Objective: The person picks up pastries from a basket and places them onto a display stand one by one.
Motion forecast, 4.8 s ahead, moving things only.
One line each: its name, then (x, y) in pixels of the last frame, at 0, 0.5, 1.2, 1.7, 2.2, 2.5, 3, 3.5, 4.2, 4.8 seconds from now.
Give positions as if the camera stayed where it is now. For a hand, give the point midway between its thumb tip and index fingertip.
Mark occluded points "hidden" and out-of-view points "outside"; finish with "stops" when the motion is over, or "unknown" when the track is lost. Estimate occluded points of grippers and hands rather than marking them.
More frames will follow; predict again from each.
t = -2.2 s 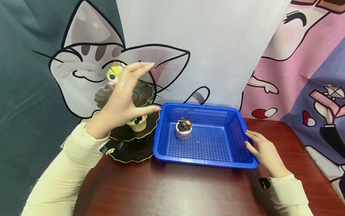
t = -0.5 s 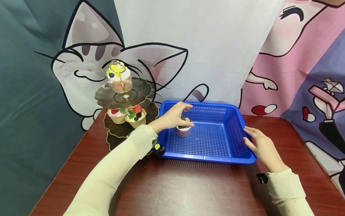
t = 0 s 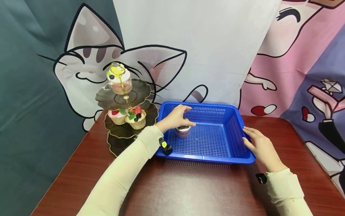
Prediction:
chocolate-topped pink cup cake: (183, 128) (183, 128) (183, 128) (183, 128) (184, 128) (184, 128) (188, 126) (190, 123) (192, 119) (194, 118)
left hand: (193, 116) (190, 119) (188, 122) (185, 125) (185, 126) (185, 126) (189, 125) (191, 121) (193, 117) (196, 116)

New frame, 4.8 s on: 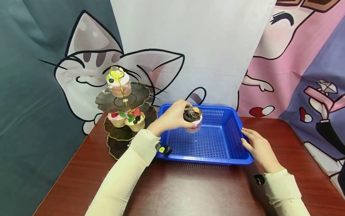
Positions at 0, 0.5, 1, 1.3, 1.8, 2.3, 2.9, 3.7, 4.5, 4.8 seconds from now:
chocolate-topped pink cup cake: (192, 119) (189, 121) (184, 122) (180, 121) (172, 119) (162, 117) (141, 103) (118, 90) (115, 93) (115, 93)
left hand: (194, 118) (190, 120) (185, 121) (182, 120) (174, 118) (163, 115) (140, 101) (116, 87) (114, 91) (113, 90)

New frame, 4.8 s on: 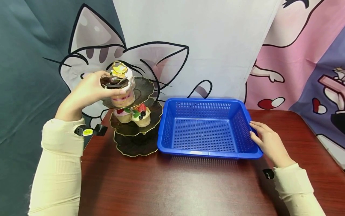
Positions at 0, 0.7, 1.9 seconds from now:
left hand: (117, 86) (116, 85) (132, 85)

